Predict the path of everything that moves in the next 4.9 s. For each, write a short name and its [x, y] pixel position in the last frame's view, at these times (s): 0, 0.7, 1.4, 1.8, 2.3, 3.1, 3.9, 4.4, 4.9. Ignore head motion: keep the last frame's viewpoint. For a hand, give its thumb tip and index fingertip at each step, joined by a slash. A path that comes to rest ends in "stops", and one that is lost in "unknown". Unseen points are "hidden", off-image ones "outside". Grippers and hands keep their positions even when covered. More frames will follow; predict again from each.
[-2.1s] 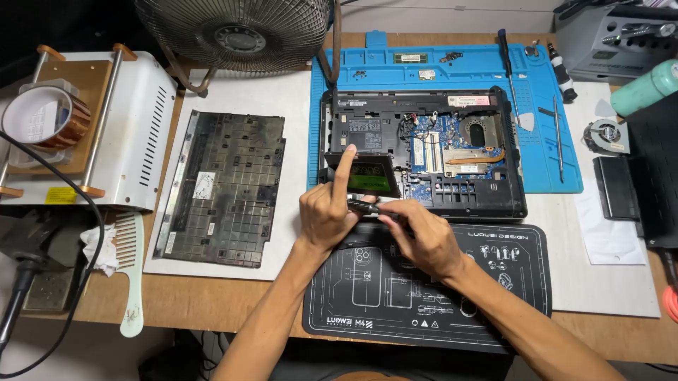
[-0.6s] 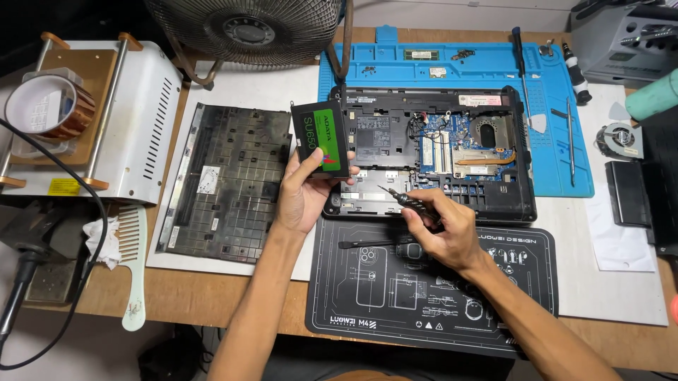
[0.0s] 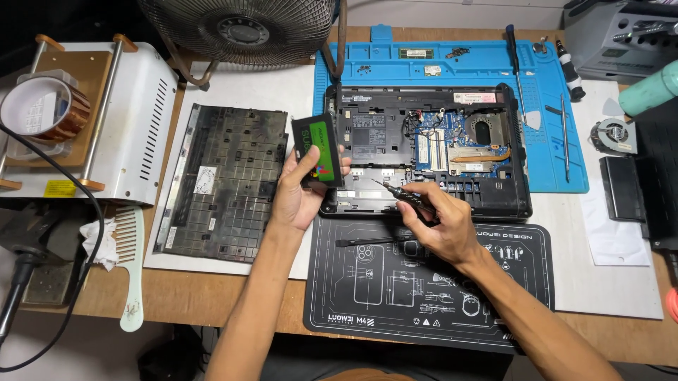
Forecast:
black ADATA SSD with green label: [317, 149] [317, 136] [340, 150] [340, 150] [345, 153] [353, 155] [354, 157] [355, 157] [367, 145]
left hand: [315, 149]/[321, 137] [338, 166]/[322, 135] [351, 177]/[350, 162] [350, 174]/[348, 163] [354, 177]/[352, 163] [360, 181]/[357, 168] [361, 184]/[358, 172] [361, 184]/[358, 171] [372, 175]/[371, 160]
right hand: [403, 204]/[403, 190] [405, 199]/[406, 187] [399, 199]/[400, 187] [398, 202]/[399, 190] [393, 208]/[395, 196] [397, 209]/[402, 205] [390, 217]/[394, 200] [400, 209]/[397, 206] [412, 201]/[411, 199]

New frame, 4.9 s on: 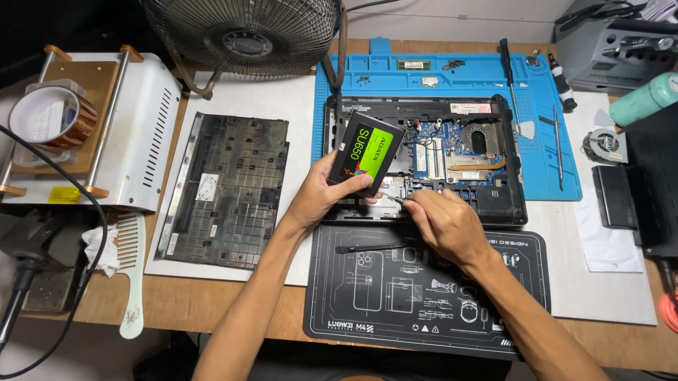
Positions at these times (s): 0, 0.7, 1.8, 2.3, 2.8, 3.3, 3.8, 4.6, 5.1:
black ADATA SSD with green label: [366, 152] [381, 130] [374, 132] [380, 142] [381, 145] [384, 147] [386, 149] [380, 145] [378, 141]
precision screwdriver with black spiral grip: [408, 204] [419, 187] [425, 198] [428, 194] [426, 195] [418, 190] [415, 192] hidden hidden
left hand: [371, 181]/[370, 167] [386, 160]/[384, 142] [374, 150]/[373, 121] [389, 167]/[396, 154] [388, 162]/[392, 157] [390, 167]/[392, 162] [390, 169]/[395, 165] [379, 160]/[389, 151] [380, 152]/[364, 96]
right hand: [410, 207]/[408, 205] [422, 188]/[421, 189] [410, 195]/[414, 183] [417, 194]/[421, 180] [414, 197]/[419, 183] [411, 195]/[414, 178] [409, 197]/[408, 180] unknown

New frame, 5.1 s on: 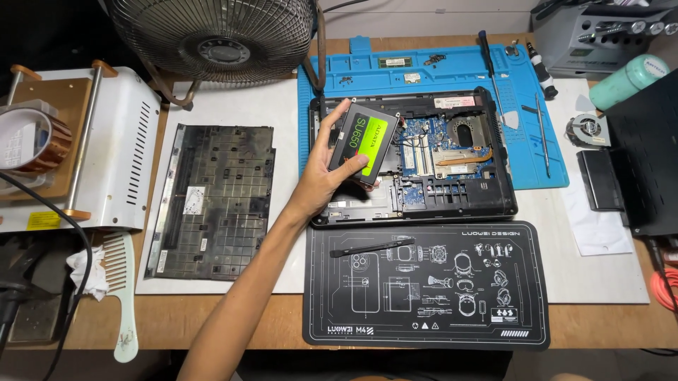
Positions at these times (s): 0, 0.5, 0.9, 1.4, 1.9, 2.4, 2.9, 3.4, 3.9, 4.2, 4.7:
black ADATA SSD with green label: [363, 143] [353, 152] [345, 160] [335, 165] stops
precision screwdriver with black spiral grip: hidden [499, 207] [419, 170] [414, 146] [413, 136] [410, 134] [404, 132] stops
left hand: [366, 155]/[346, 98] [357, 151]/[346, 119] [354, 155]/[339, 144] [345, 148]/[351, 135] [344, 145]/[360, 131] [342, 146]/[358, 133] stops

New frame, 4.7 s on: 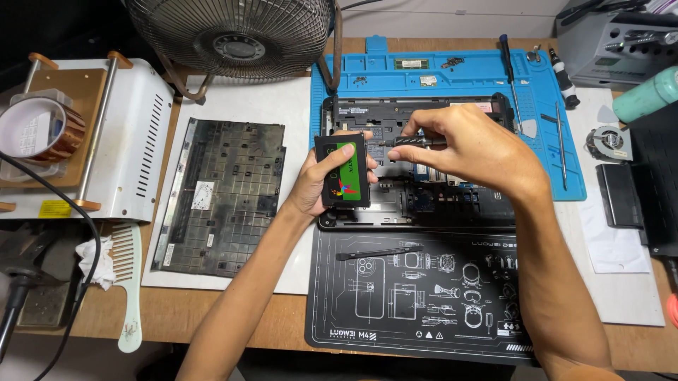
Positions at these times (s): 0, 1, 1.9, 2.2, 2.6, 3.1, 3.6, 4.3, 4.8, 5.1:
left hand: [352, 148]/[370, 136] [358, 153]/[375, 142] [356, 154]/[374, 142] [357, 155]/[374, 138] [357, 155]/[373, 136] [355, 155]/[372, 136] [351, 157]/[369, 134] [346, 159]/[362, 136] [359, 151]/[359, 126] [371, 157]/[374, 147]
right hand: [392, 154]/[411, 153] [399, 168]/[416, 143] [395, 153]/[420, 157] [408, 163]/[411, 147] [400, 157]/[406, 153] [401, 147]/[409, 161] [403, 162]/[399, 144] [410, 159]/[406, 147] [407, 160]/[403, 144] [405, 163]/[399, 148]

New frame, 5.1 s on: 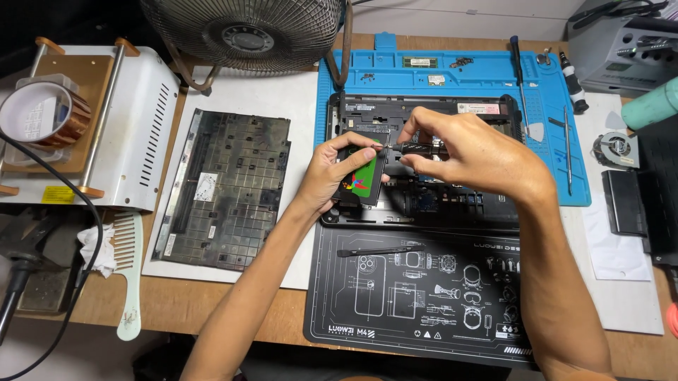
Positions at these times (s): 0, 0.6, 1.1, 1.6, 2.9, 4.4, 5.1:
black ADATA SSD with green label: [360, 174] [361, 172] [360, 172] [359, 168] [383, 129] [349, 164] [348, 165]
precision screwdriver with black spiral grip: [424, 149] [421, 144] [411, 151] [414, 123] [450, 91] [436, 131] [433, 135]
left hand: [379, 154]/[382, 144] [381, 153]/[383, 147] [381, 152]/[381, 148] [371, 157]/[372, 124] [346, 150]/[364, 118] [356, 149]/[360, 141] [357, 144]/[367, 128]
right hand: [413, 161]/[407, 146] [407, 141]/[409, 151] [399, 160]/[398, 147] [407, 128]/[404, 129] [407, 127]/[425, 106] [414, 139]/[426, 145] [410, 149]/[420, 140]

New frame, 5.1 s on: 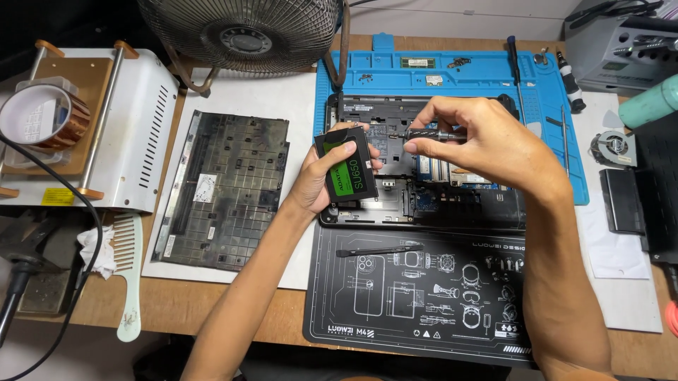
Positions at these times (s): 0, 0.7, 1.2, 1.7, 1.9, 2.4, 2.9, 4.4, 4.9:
black ADATA SSD with green label: [346, 165] [343, 172] [345, 173] [345, 175] stops
precision screwdriver with black spiral grip: [430, 134] [423, 140] [421, 142] [417, 150] [416, 150] [422, 149] stops
left hand: [355, 145]/[365, 129] [354, 146]/[374, 140] [356, 149]/[376, 142] [360, 152]/[376, 141] [359, 152]/[375, 142] [363, 155]/[378, 144] [363, 156]/[379, 145] stops
right hand: [408, 149]/[417, 140] [401, 152]/[411, 148] [397, 153]/[409, 152] [411, 135]/[420, 168] [407, 137]/[415, 168] [407, 167]/[414, 141] [410, 151]/[415, 158] [401, 159]/[406, 148] [399, 148]/[404, 155]

